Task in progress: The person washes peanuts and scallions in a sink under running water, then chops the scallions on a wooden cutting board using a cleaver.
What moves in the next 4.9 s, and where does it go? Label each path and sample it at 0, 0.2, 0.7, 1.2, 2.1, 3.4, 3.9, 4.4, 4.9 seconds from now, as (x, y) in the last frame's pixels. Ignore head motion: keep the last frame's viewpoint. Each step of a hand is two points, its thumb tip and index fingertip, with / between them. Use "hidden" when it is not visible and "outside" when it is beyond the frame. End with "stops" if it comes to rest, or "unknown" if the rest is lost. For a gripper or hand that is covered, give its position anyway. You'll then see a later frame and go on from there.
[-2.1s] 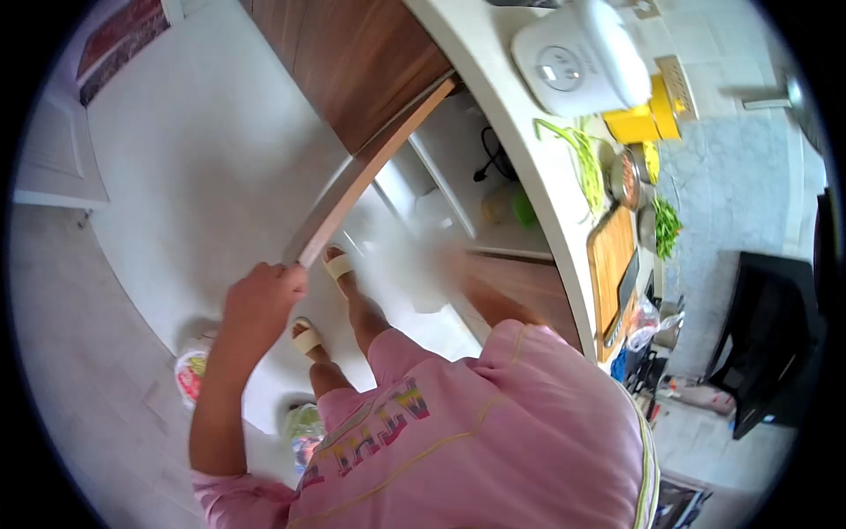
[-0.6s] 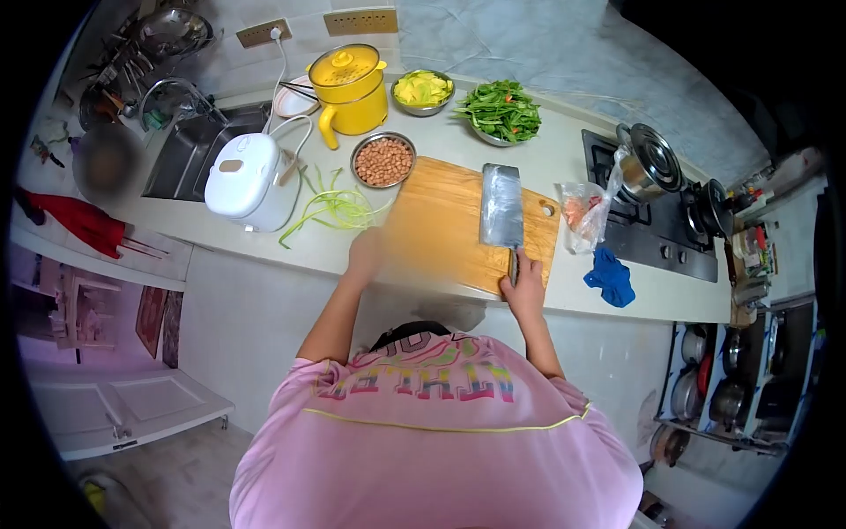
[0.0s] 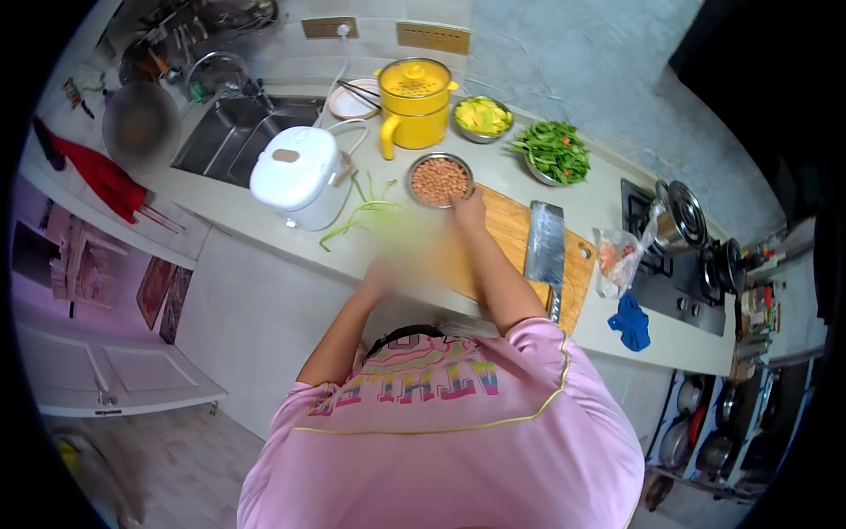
steel bowl of peanuts: (439, 181) (445, 179) (343, 259) (214, 204) (210, 132) (215, 139) (212, 137) (212, 135) (208, 144)
chrome faucet lever: hidden hidden (235, 101) (235, 101) (237, 91) (215, 95) (215, 95) (250, 90) (253, 96)
left hand: (407, 267)/(408, 256) (365, 270)/(368, 260) (216, 260)/(233, 249) (181, 211)/(191, 200) (189, 138)/(194, 131) (192, 145)/(200, 138) (191, 144)/(198, 136) (191, 142)/(196, 134) (185, 150)/(192, 141)
right hand: (457, 195)/(467, 186) (456, 192)/(455, 183) (335, 275)/(345, 258) (202, 200)/(209, 190) (238, 95)/(251, 87) (202, 143)/(201, 134) (192, 134)/(190, 129) (247, 96)/(248, 91) (196, 141)/(202, 145)

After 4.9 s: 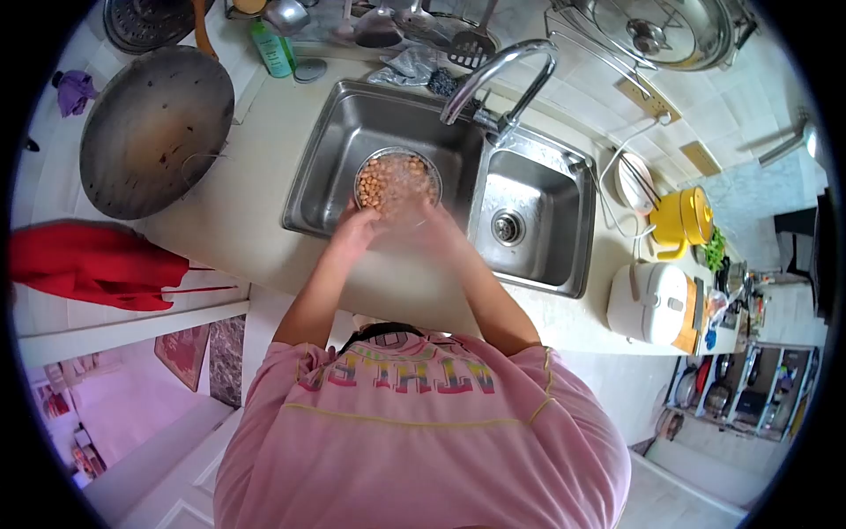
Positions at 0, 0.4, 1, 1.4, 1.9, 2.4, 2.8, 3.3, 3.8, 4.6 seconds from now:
steel bowl of peanuts: (397, 186) (417, 201) (406, 204) (413, 208) (414, 207) (418, 209) stops
left hand: (378, 212)/(372, 183) (397, 221)/(378, 179) (407, 222)/(421, 187) (414, 224)/(434, 189) (417, 212)/(434, 189) (405, 226)/(424, 182) (424, 224)/(444, 190) (418, 214)/(431, 191) (418, 213)/(430, 181) (426, 207)/(436, 184)
right hand: (426, 201)/(409, 199) (441, 219)/(431, 211) (425, 233)/(419, 216) (428, 234)/(428, 211) (430, 229)/(425, 210) (442, 227)/(432, 215) stops

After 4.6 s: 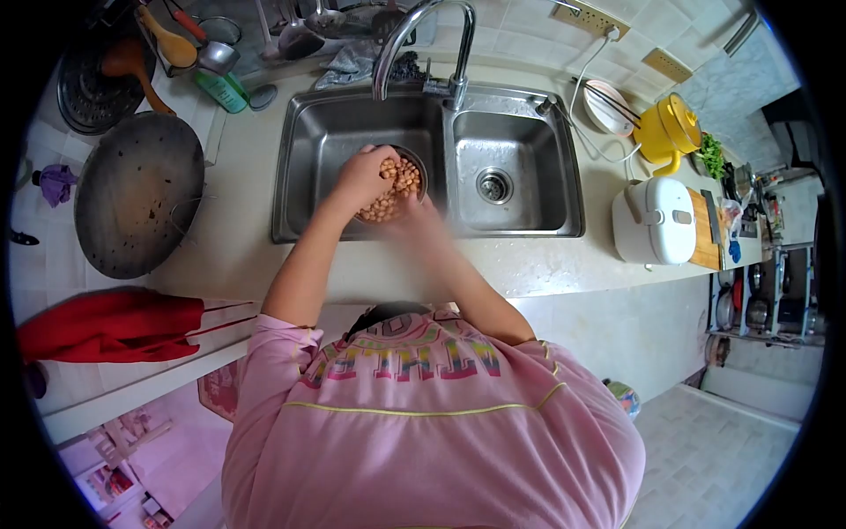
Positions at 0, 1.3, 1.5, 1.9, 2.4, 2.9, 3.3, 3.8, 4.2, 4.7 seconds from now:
steel bowl of peanuts: (389, 184) (389, 182) (397, 178) (405, 175) (408, 179) (407, 173) (408, 172) (406, 171) (405, 171) (400, 172)
left hand: (390, 183)/(393, 159) (397, 194)/(402, 170) (397, 177)/(398, 156) (386, 168)/(363, 145) (407, 180)/(373, 151) unknown
right hand: (410, 194)/(400, 185) (418, 190)/(405, 182) (421, 187)/(408, 180) (431, 188)/(418, 184) (434, 190)/(422, 185) (434, 186)/(424, 181) (432, 184)/(425, 181) (429, 182)/(423, 178) (426, 181)/(422, 177) (419, 179)/(418, 173)

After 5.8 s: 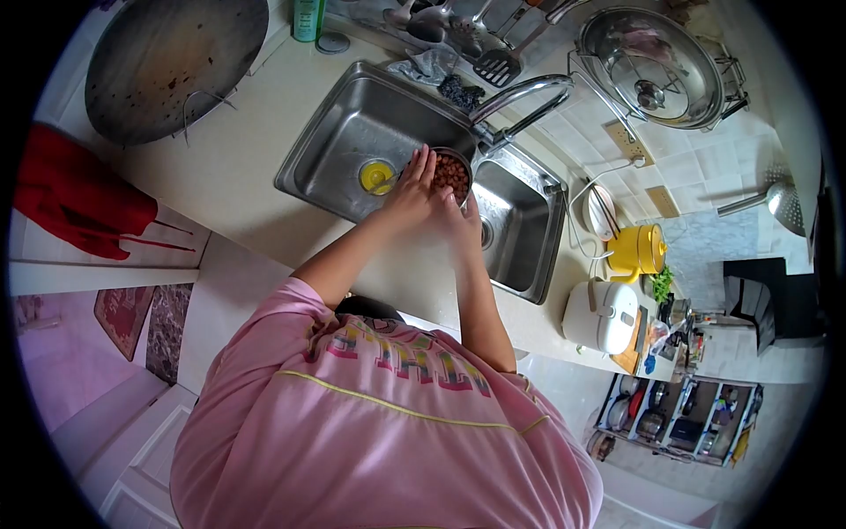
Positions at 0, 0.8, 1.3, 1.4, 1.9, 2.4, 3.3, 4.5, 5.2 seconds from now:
steel bowl of peanuts: (444, 179) (439, 172) (438, 170) (439, 169) (437, 167) (436, 167) (432, 168) (435, 177) (435, 149)
right hand: (452, 193)/(458, 180) (441, 189)/(458, 173) (436, 189)/(459, 172) (435, 189)/(461, 172) (431, 187)/(459, 164) (430, 187)/(459, 164) (435, 185)/(449, 167) (462, 197)/(444, 189) (492, 118)/(505, 111)

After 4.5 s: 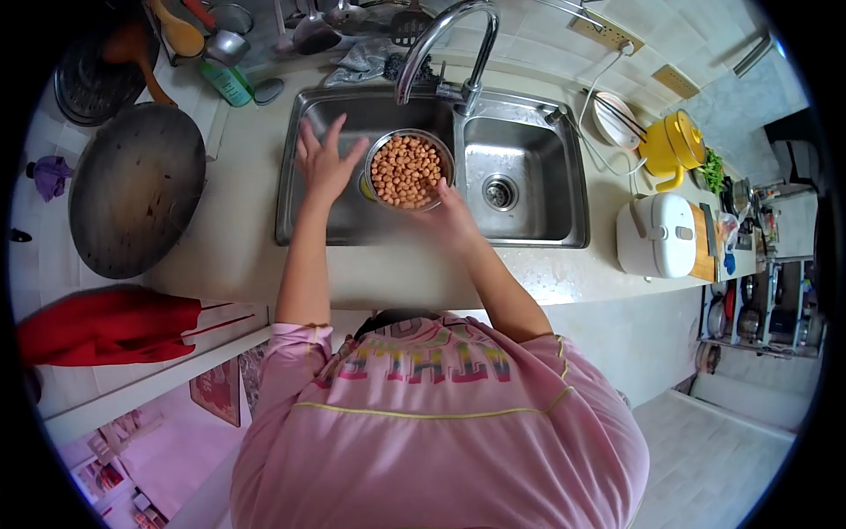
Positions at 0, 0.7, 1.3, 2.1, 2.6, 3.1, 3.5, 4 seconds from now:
steel bowl of peanuts: (407, 171) (391, 144) (405, 142) (411, 163) (394, 154) (377, 164) (384, 184) (385, 185)
left hand: (336, 131)/(350, 122) (376, 171)/(383, 158) (393, 161)/(402, 151) (392, 185)/(403, 179) (376, 187)/(384, 177) (357, 188)/(370, 183) (384, 210)/(379, 154) (383, 188)/(393, 160)
right hand: (441, 178)/(424, 176) (441, 80)/(454, 64) (430, 85)/(427, 69) (429, 97)/(427, 93) (433, 91)/(434, 80) (407, 169)/(392, 164) (415, 186)/(397, 183) (418, 188)/(395, 185)

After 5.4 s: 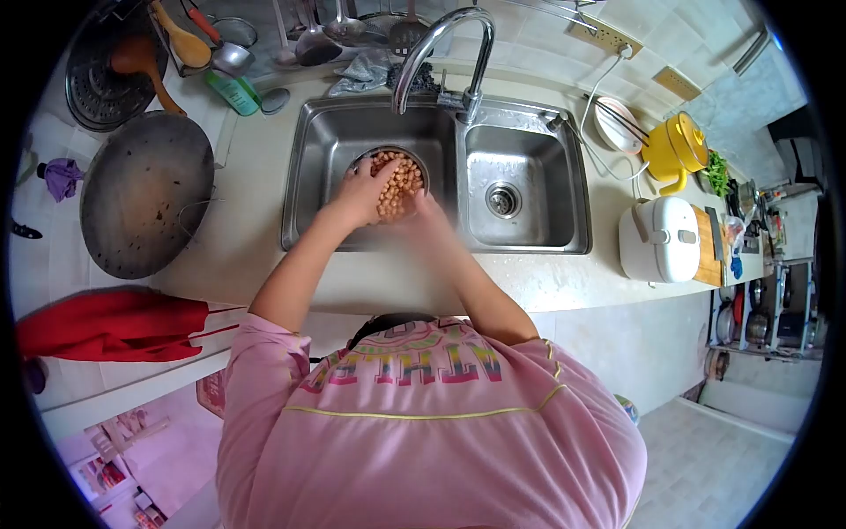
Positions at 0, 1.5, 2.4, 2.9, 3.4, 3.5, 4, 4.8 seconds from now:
steel bowl of peanuts: (390, 185) (418, 179) (409, 175) (404, 175) (402, 177) (403, 176) (400, 175) (393, 173)
left hand: (376, 215)/(396, 160) (434, 192)/(400, 155) (426, 186)/(390, 153) (423, 178)/(388, 152) (419, 172)/(393, 146) (416, 168)/(392, 144) (417, 167)/(392, 143) (412, 172)/(383, 150)
right hand: (421, 188)/(401, 183) (449, 187)/(430, 187) (433, 182)/(430, 175) (424, 182)/(425, 171) (419, 184)/(424, 167) (420, 184)/(425, 166) (414, 185)/(425, 161) (397, 191)/(422, 157)

